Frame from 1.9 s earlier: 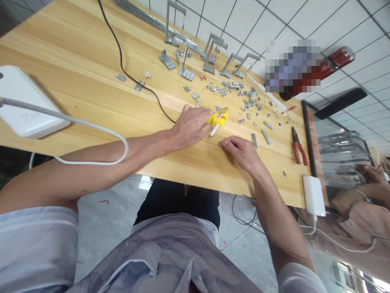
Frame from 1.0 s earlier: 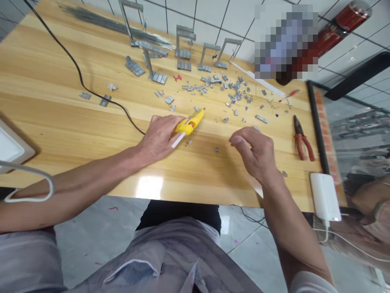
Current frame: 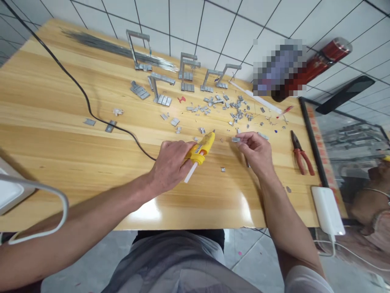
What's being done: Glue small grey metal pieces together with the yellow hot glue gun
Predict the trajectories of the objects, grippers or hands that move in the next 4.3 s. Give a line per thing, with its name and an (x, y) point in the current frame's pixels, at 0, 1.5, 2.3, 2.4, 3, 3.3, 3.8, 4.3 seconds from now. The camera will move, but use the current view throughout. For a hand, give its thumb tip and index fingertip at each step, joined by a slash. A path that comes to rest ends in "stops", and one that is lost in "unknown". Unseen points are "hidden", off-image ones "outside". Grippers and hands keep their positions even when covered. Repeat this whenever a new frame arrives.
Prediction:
yellow hot glue gun: (202, 149) (202, 150) (203, 152) (204, 152) (205, 154) (207, 155) (209, 156) (214, 161)
small grey metal piece: (236, 140) (230, 137) (228, 139) (227, 139) (229, 140) stops
left hand: (193, 157)/(197, 147) (198, 159)/(197, 149) (202, 164)/(198, 150) (202, 164)/(198, 150) (205, 167)/(200, 153) (206, 167)/(202, 154) (206, 172)/(207, 155) (205, 173)/(210, 157)
right hand: (234, 142)/(235, 137) (229, 144)/(229, 137) (224, 146)/(228, 140) (225, 146)/(227, 140) (225, 144)/(230, 140) (225, 144)/(231, 140) (228, 141)/(233, 139) (229, 144)/(229, 140)

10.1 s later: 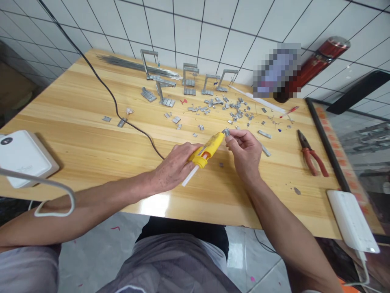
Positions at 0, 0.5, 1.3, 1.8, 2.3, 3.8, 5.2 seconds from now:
right hand: (223, 135)/(227, 134) (223, 136)/(227, 134) (231, 133)/(229, 133) (229, 134)/(231, 131) (230, 134)/(231, 133) (222, 137)/(228, 136) (224, 136)/(230, 136)

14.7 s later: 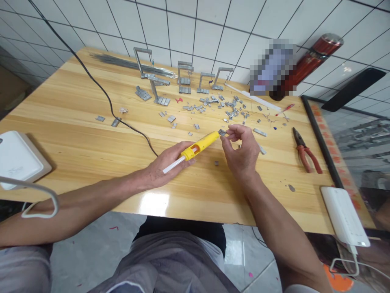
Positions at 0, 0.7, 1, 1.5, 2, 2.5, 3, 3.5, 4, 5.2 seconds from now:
yellow hot glue gun: (199, 146) (197, 144) (183, 124) (119, 105) (108, 120) (111, 122) (108, 119) (112, 124) (181, 130) (193, 140)
small grey metal piece: (222, 133) (222, 133) (221, 131) (219, 133) (218, 134) (218, 135) (218, 136) (217, 135) (221, 133) (224, 151)
left hand: (196, 159)/(197, 148) (195, 158)/(194, 147) (186, 139)/(181, 134) (121, 118)/(118, 120) (107, 127)/(108, 126) (110, 130)/(112, 124) (107, 128)/(111, 124) (111, 137)/(115, 127) (175, 143)/(179, 133) (189, 152)/(192, 139)
right hand: (225, 137)/(227, 127) (224, 137)/(227, 126) (224, 136)/(228, 125) (220, 137)/(224, 126) (219, 139)/(222, 129) (218, 139)/(222, 129) (218, 139)/(222, 129) (219, 139)/(222, 129) (223, 136)/(221, 132) (220, 148)/(216, 149)

